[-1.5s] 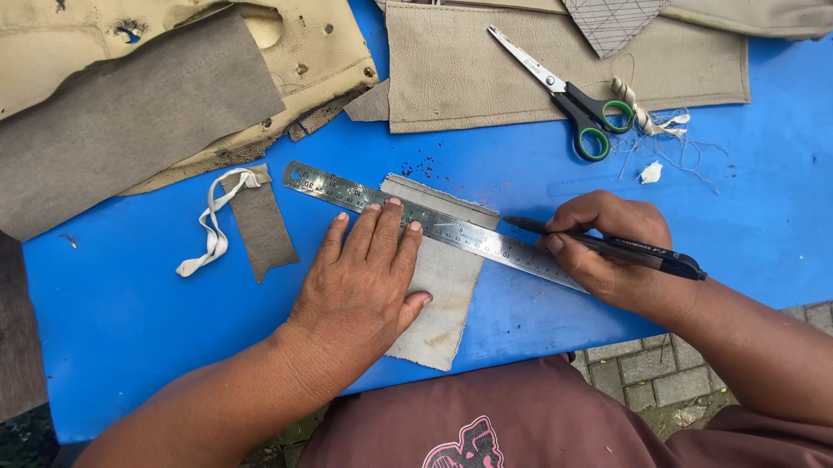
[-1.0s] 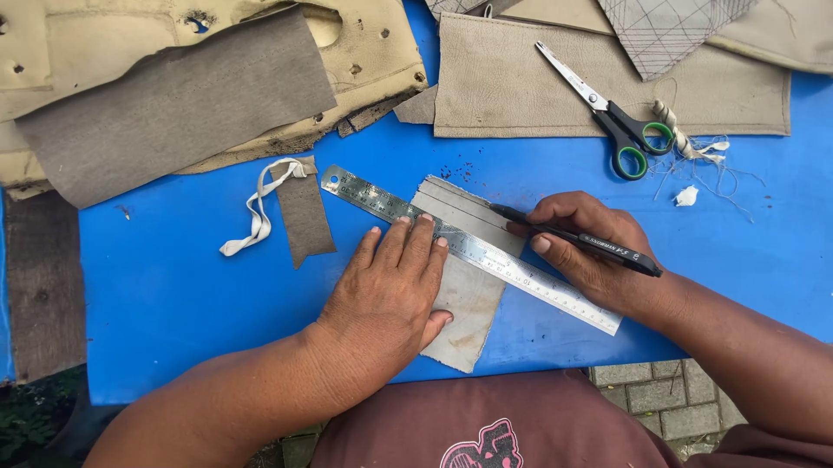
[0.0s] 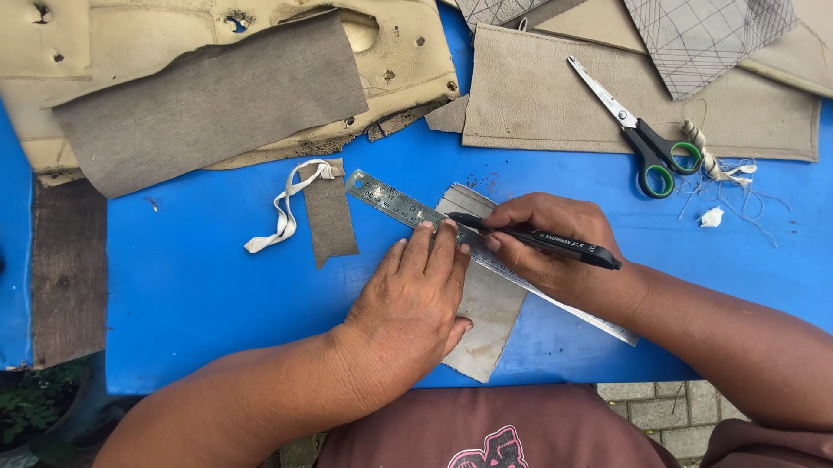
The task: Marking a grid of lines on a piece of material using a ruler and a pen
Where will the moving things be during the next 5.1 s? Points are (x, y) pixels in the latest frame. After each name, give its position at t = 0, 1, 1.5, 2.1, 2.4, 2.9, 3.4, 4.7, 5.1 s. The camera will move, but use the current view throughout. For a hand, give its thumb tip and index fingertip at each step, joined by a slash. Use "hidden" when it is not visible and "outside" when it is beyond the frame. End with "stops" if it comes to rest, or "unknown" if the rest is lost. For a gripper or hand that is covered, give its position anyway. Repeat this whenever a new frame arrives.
black pen: (536, 241) (664, 287) (565, 223) (582, 226) (643, 269) (622, 280) (629, 285) (584, 249) (513, 235)
right hand: (489, 239)/(490, 223) (609, 271)/(601, 266) (533, 222)/(529, 207) (544, 210)/(539, 206) (584, 266)/(579, 258) (567, 273)/(563, 267) (572, 275)/(568, 271) (536, 244)/(532, 229) (471, 234)/(469, 223)

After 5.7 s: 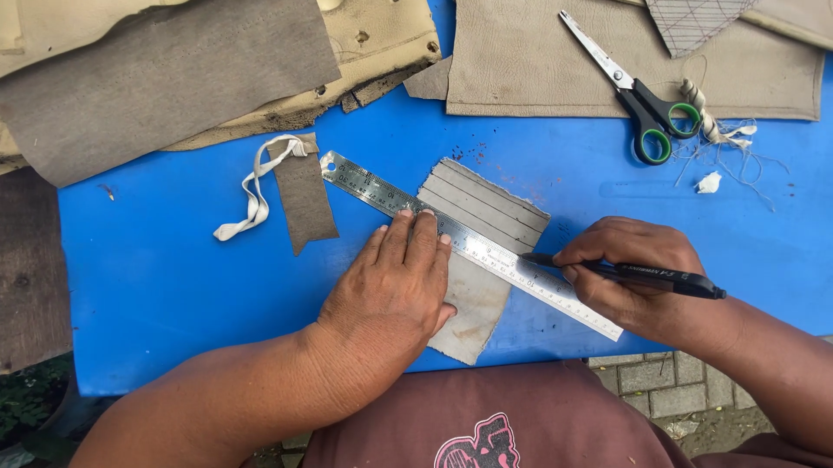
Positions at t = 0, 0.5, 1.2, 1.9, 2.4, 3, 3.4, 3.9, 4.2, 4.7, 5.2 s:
steel ruler: (470, 243) (479, 245) (482, 250) (483, 251) (487, 253) (497, 257) (497, 265) (494, 263) (494, 263) (491, 269) (485, 260)
black pen: (622, 274) (610, 246) (608, 255) (608, 261) (659, 248) (589, 238) (588, 238) (661, 240) (545, 220) (514, 225) (621, 282)
left hand: (450, 314)/(445, 236) (452, 313)/(477, 245) (488, 326)/(477, 252) (487, 328)/(476, 254) (489, 328)/(480, 252) (498, 325)/(491, 260) (501, 337)/(488, 264) (503, 336)/(485, 265) (501, 339)/(484, 265) (498, 339)/(481, 263) (495, 335)/(481, 265)
right hand: (571, 263)/(562, 264) (555, 244)/(553, 241) (555, 248)/(554, 252) (560, 251)/(556, 257) (613, 225)/(591, 210) (557, 218)/(545, 211) (555, 218)/(545, 212) (577, 227)/(574, 218) (487, 224)/(485, 210) (463, 228)/(457, 211) (555, 280)/(548, 267)

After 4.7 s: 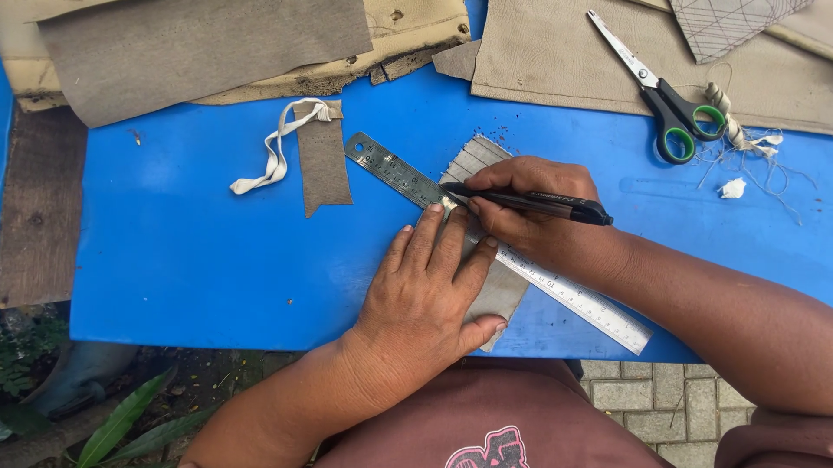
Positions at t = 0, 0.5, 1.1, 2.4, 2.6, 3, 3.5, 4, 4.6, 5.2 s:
black pen: (527, 202) (635, 267) (650, 263) (628, 248) (629, 248) (638, 239) (523, 211) (534, 218) (631, 238) (619, 198)
light grey fabric piece with drawn lines: (488, 241) (488, 241) (488, 241) (488, 241) (488, 241) (488, 241) (488, 241) (488, 241) (491, 238) (508, 223)
left hand: (501, 326)/(491, 240) (498, 322)/(491, 243) (507, 318)/(495, 244) (504, 338)/(487, 255) (500, 334)/(486, 257) (498, 331)/(486, 254) (498, 336)/(483, 248) (497, 334)/(482, 249) (499, 329)/(486, 257) (496, 311)/(479, 240)
right hand: (475, 202)/(471, 184) (566, 262)/(559, 247) (580, 254)/(579, 247) (572, 240)/(553, 207) (571, 237)/(553, 205) (560, 236)/(554, 216) (469, 211)/(457, 197) (479, 214)/(466, 206) (583, 219)/(578, 195) (603, 196)/(581, 170)

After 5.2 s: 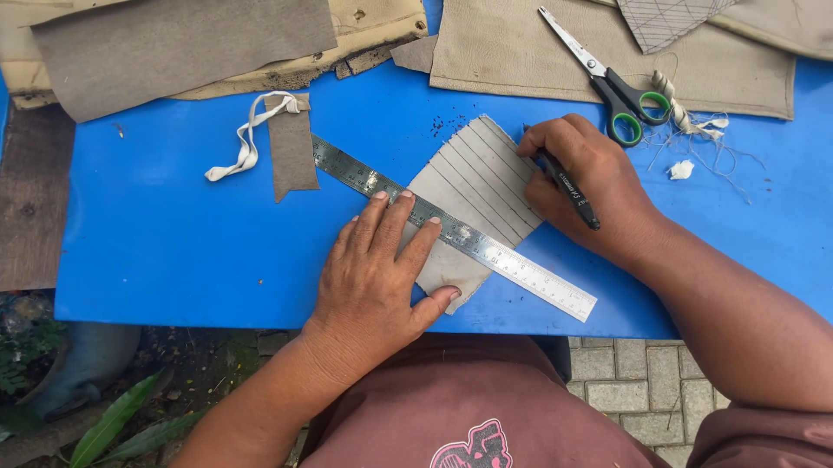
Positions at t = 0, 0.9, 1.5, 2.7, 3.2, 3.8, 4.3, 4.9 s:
steel ruler: (448, 227) (472, 213) (470, 209) (471, 212) (472, 207) (471, 215) (467, 215) (464, 218)
black pen: (561, 178) (578, 169) (567, 170) (536, 192) (629, 211) (564, 185) (569, 175) (569, 173)
light grey fabric piece with drawn lines: (469, 209) (488, 200) stops
left hand: (453, 290)/(434, 222) (471, 292)/(466, 209) (472, 289)/(466, 207) (477, 294)/(466, 208) (471, 289)/(468, 208) (459, 301)/(468, 215) stops
right hand: (548, 178)/(523, 153) (564, 156)/(538, 142) (521, 150)/(517, 138) (484, 192)/(481, 180) (578, 234)/(558, 232) (524, 194)/(515, 156) (529, 185)/(519, 146) (528, 184)/(519, 144)

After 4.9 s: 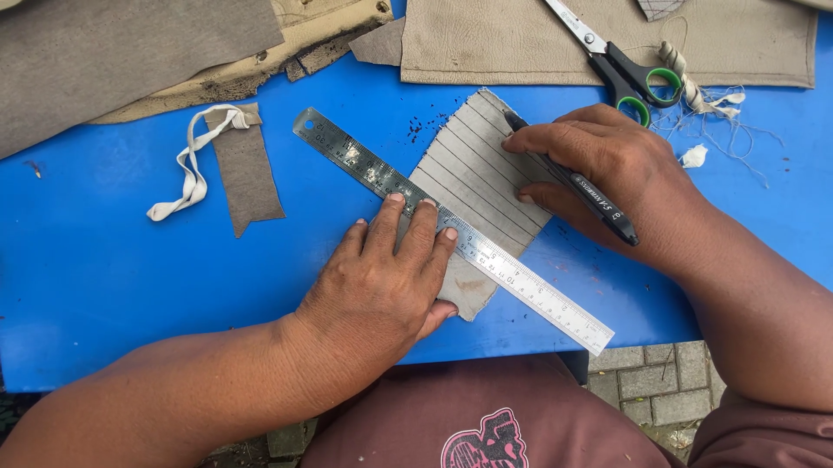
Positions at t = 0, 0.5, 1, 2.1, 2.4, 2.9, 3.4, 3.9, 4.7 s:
steel ruler: (452, 231) (451, 233) (450, 232) (454, 231) (452, 267) (447, 285) (446, 273) (423, 280) (458, 269)
black pen: (570, 177) (545, 193) (501, 207) (667, 194) (573, 160) (586, 146) (674, 140) (505, 294) (507, 265)
light grey fabric piece with drawn lines: (478, 202) (477, 202) (477, 202) (477, 202) (470, 209) (468, 198) (475, 189) (373, 78) (326, 47)
left hand: (448, 313)/(450, 229) (447, 312)/(444, 229) (453, 315)/(447, 228) (449, 315)/(451, 230) (431, 312)/(454, 243) (408, 291)/(457, 267) (455, 220)/(405, 78) (319, 68)/(327, 118) (298, 71)/(324, 39)
right hand: (522, 190)/(509, 144) (483, 192)/(485, 179) (453, 211)/(456, 190) (573, 193)/(571, 201) (522, 167)/(531, 121) (534, 138)/(540, 128) (615, 119)/(637, 148) (459, 310)/(458, 271) (501, 272)/(481, 264)

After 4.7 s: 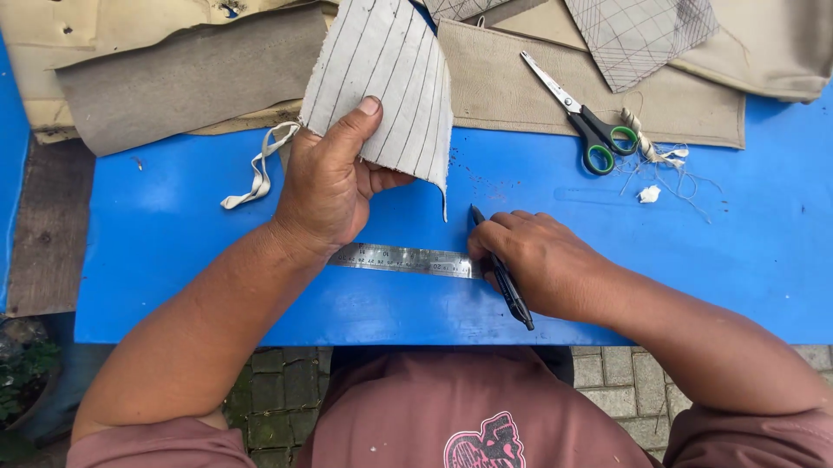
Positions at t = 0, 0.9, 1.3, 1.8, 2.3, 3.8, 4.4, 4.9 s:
steel ruler: (462, 265) (483, 256) (474, 259) (481, 267) (595, 184) (463, 212) (473, 226) (470, 227)
black pen: (501, 266) (517, 261) (504, 267) (505, 266) (660, 207) (486, 260) (596, 185) (502, 179)
light grey fabric piece with drawn lines: (384, 94) (411, 80) (419, 81) (395, 74) (400, 188) (407, 232) stops
left hand: (371, 106)/(383, 89) (396, 99)/(420, 66) (403, 91)/(418, 49) (372, 84)/(377, 46) (390, 248)/(413, 235) (451, 292)/(452, 214) (455, 295)/(470, 232) (452, 295)/(468, 232)
right hand: (496, 273)/(481, 264) (501, 274)/(499, 254) (496, 268)/(484, 259) (508, 269)/(486, 257) (619, 211)/(639, 193) (469, 240)/(463, 237) (536, 180)/(538, 164) (461, 172)/(464, 158)

